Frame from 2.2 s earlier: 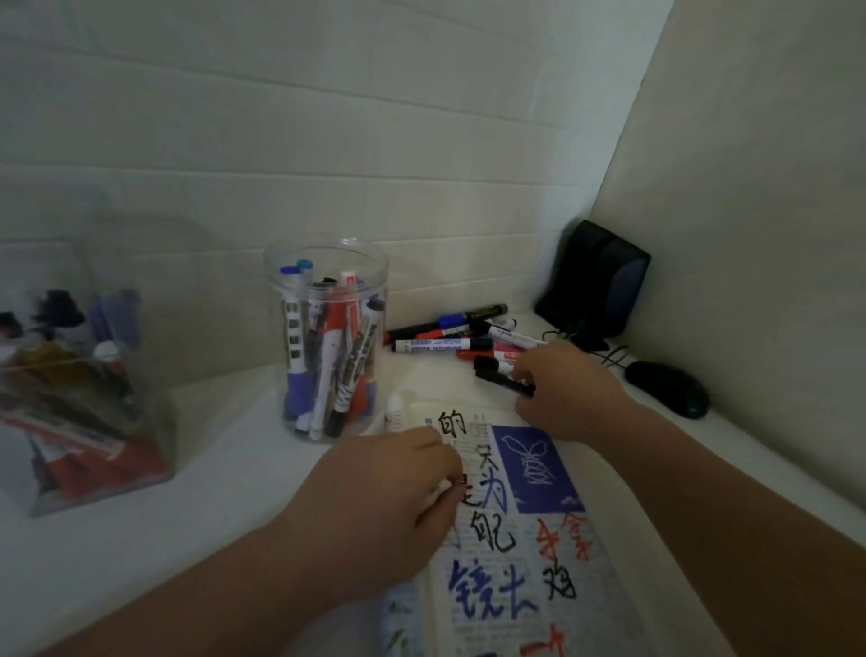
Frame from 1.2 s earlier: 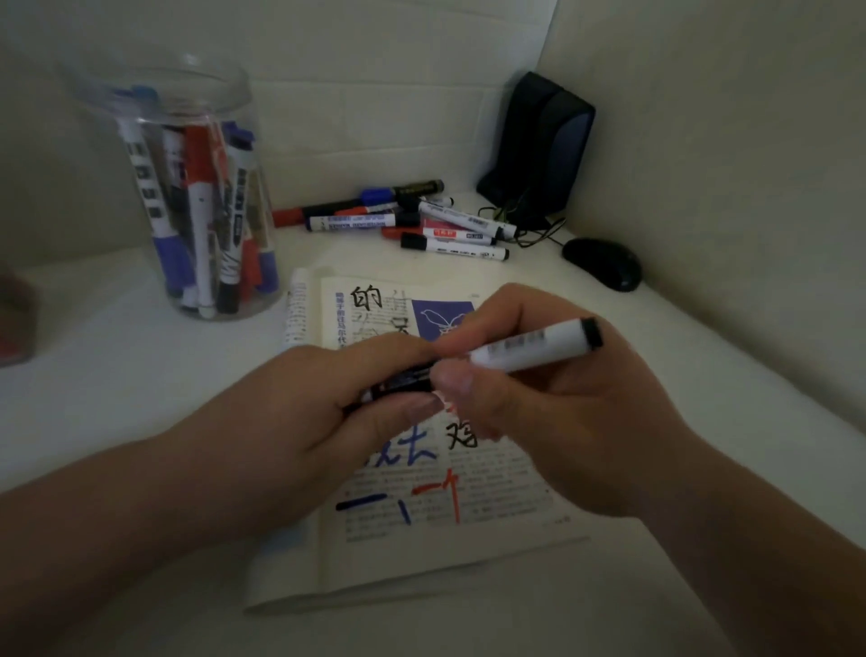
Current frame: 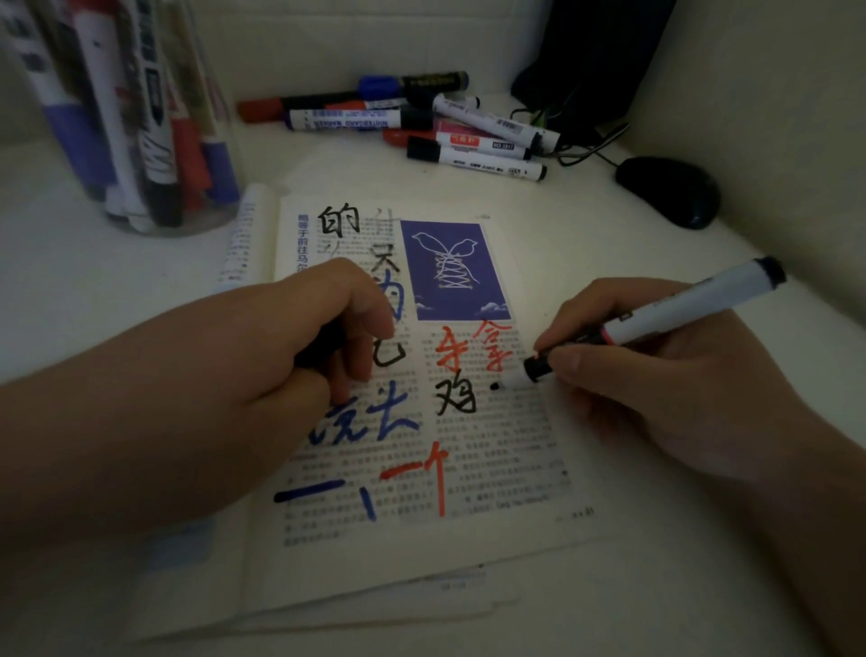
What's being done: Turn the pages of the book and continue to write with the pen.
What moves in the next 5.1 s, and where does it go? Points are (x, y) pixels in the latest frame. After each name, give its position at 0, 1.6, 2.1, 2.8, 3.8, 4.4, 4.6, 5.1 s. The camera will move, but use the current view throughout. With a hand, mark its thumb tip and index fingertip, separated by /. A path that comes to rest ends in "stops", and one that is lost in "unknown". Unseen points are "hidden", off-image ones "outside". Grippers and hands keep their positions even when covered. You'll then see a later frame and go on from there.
black-and-white barrel marker with black cap: (639, 325) (670, 312) (656, 316) (670, 310) (540, 286) (452, 291) (412, 277) (353, 343)
left hand: (342, 369)/(402, 337) (311, 374)/(386, 347) unknown
right hand: (564, 355)/(547, 357) (577, 367)/(578, 364) (565, 341)/(563, 347) (582, 359)/(583, 360) (489, 308)/(472, 315) (464, 291)/(410, 238) (450, 348)/(455, 284) (398, 366)/(377, 421)

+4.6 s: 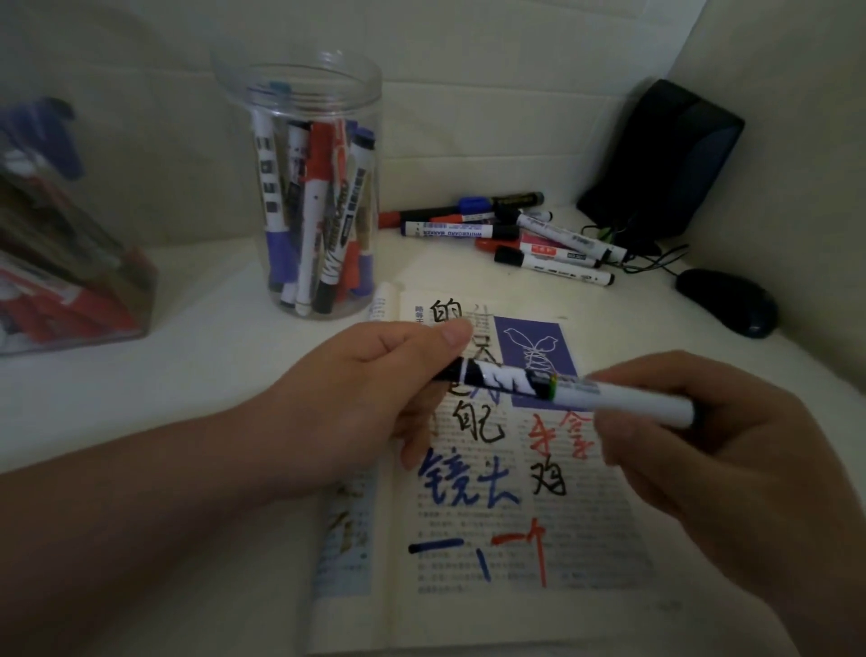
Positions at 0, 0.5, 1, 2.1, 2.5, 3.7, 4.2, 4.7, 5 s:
black-and-white barrel marker with black cap: (562, 390) (519, 434) (693, 408) hidden hidden hidden hidden hidden hidden
white marker with black print and black cap: (553, 267) (553, 267) (553, 267) (553, 267) (553, 267) (547, 278) (532, 369) (626, 428) (781, 405)
left hand: (474, 318)/(418, 403) (451, 313)/(401, 416) (644, 422)/(572, 385) outside outside (468, 349)/(442, 362) (524, 384)/(530, 321) (576, 435)/(594, 420) (582, 434)/(574, 394)
right hand: (616, 452)/(589, 396) (567, 458)/(521, 494) (686, 368)/(708, 388) outside outside (549, 277)/(550, 260) (537, 362)/(530, 356) (629, 438)/(599, 413) (773, 351)/(756, 396)

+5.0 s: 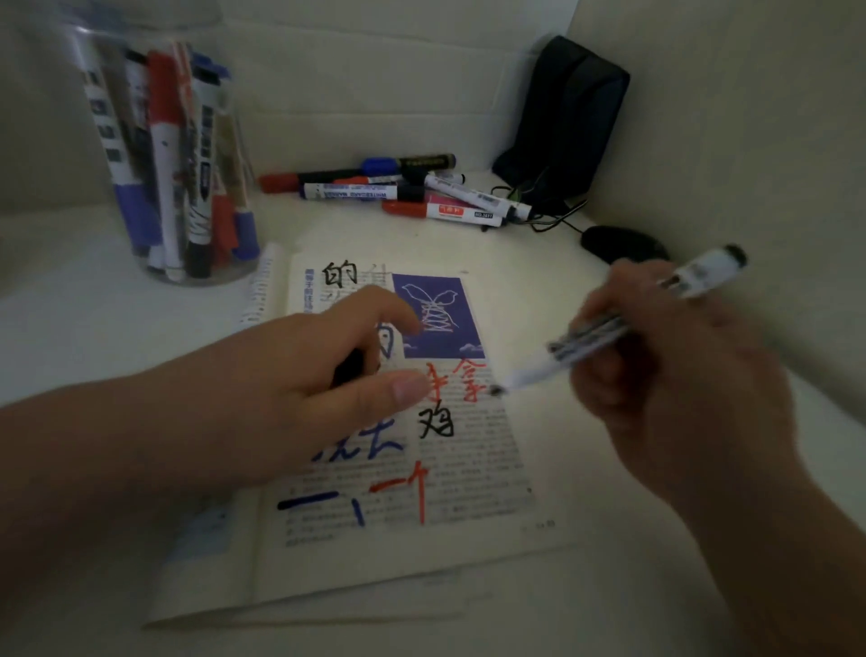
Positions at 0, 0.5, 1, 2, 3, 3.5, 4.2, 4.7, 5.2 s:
white marker with black print and black cap: (616, 322) (572, 349) (570, 357) (565, 388) (574, 374) (580, 363) (596, 363) stops
left hand: (424, 365)/(436, 333) (363, 381)/(404, 373) (375, 359)/(402, 353) (364, 393)/(420, 361) (378, 406)/(426, 365) (396, 401)/(435, 363) (403, 407)/(433, 364) (412, 397)/(434, 377) (413, 408)/(433, 361)
right hand: (603, 268)/(594, 316) (531, 372)/(535, 370) (487, 410)/(493, 400) (461, 425)/(479, 418) (451, 407)/(474, 408) (467, 400)/(488, 409) (493, 410)/(502, 411) (497, 402)/(515, 405) (485, 412)/(514, 410)

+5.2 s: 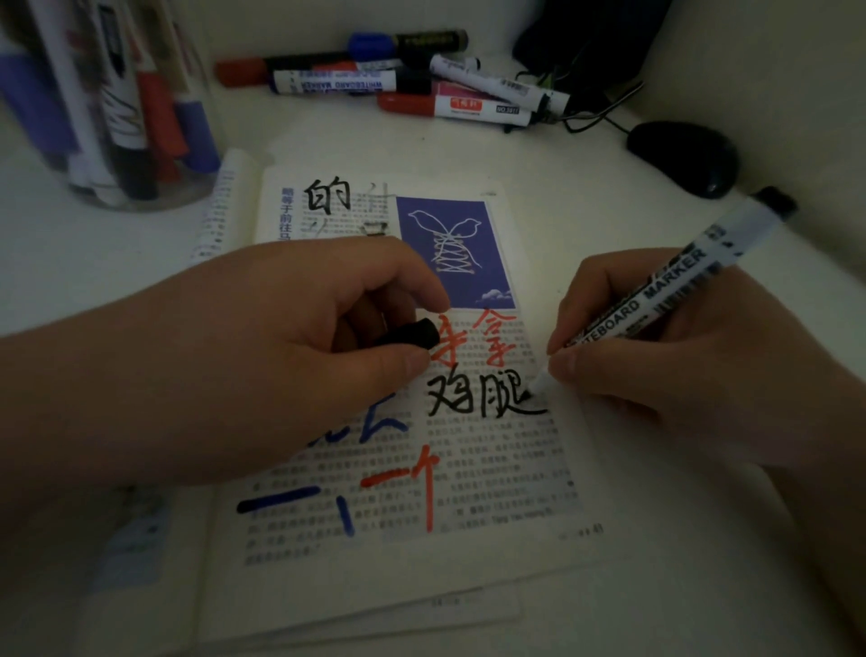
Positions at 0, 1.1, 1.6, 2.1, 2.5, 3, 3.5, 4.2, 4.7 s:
white marker with black print and black cap: (659, 298) hidden hidden hidden (371, 156) outside outside stops
white marker with red label and red cap: (457, 106) (457, 106) (457, 106) (457, 106) (457, 106) (457, 106) (461, 113) (499, 122) (492, 296)

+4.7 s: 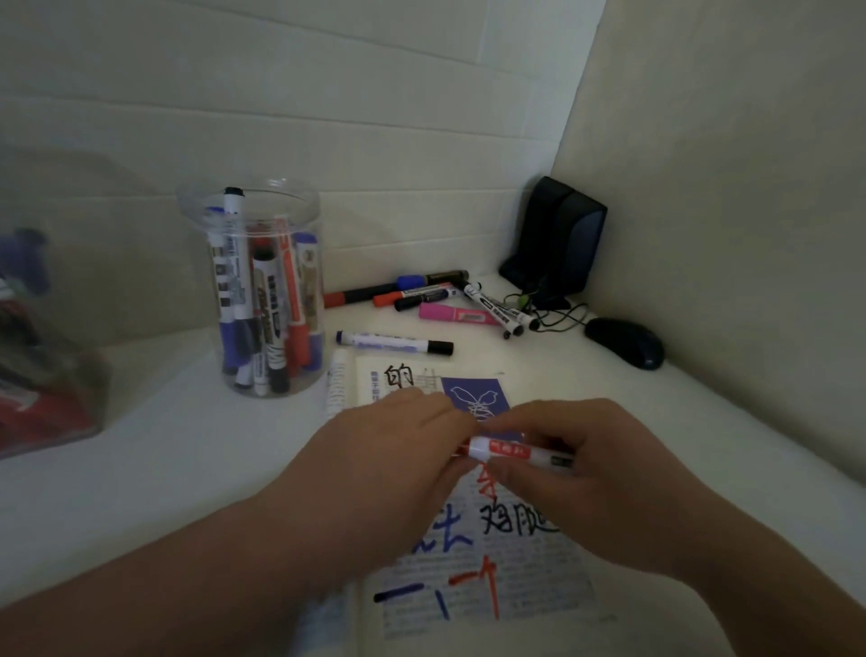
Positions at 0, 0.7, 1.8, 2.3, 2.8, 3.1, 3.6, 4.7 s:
white marker with red label and red cap: (503, 450) (504, 430) (593, 491) (587, 507) (589, 500) (582, 491) (589, 485) (527, 353)
left hand: (474, 462)/(475, 441) (495, 459)/(516, 448) (458, 490)/(472, 456) (459, 494)/(465, 468) (481, 481)/(489, 469) (484, 494)/(486, 473) (478, 493)/(486, 476) (413, 374)/(427, 380)
right hand: (487, 451)/(473, 435) (509, 425)/(496, 437) (521, 526)/(539, 522) (516, 554)/(537, 542) (530, 547)/(546, 541) (517, 539)/(538, 532) (518, 518)/(539, 522) (525, 347)/(524, 361)

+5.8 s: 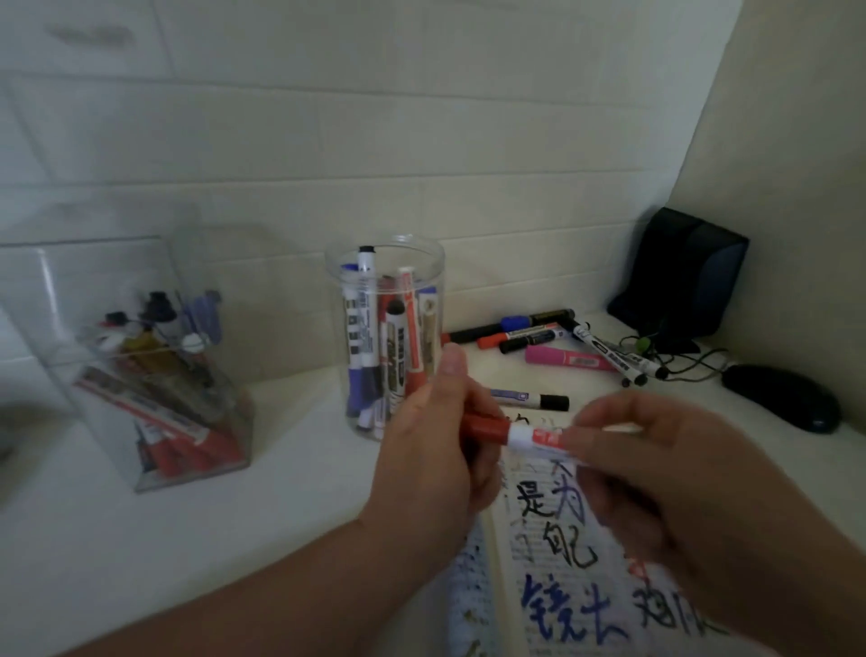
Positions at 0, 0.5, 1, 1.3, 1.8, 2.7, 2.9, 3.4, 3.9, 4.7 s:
white marker with red label and red cap: (548, 439) (434, 235) (389, 306) stops
white marker with blue print and black cap: (517, 398) (517, 398) (517, 398) (509, 395) (680, 549) (723, 558) (839, 547) (829, 647) (814, 644) (805, 637)
left hand: (471, 354)/(500, 422) (614, 496)/(537, 534) (576, 516)/(525, 533) (561, 516)/(517, 530) (665, 577)/(623, 535) (700, 606)/(705, 578) (613, 574)/(646, 533) (609, 579)/(626, 522) (656, 589)/(668, 567) (608, 570)/(649, 585)
right hand: (565, 451)/(562, 447) (429, 168)/(448, 180) (515, 381)/(497, 361) (534, 405)/(502, 382) (638, 560)/(639, 556) (689, 555)/(694, 567) (775, 550)/(774, 549) outside (698, 646)/(720, 656) (699, 647)/outside

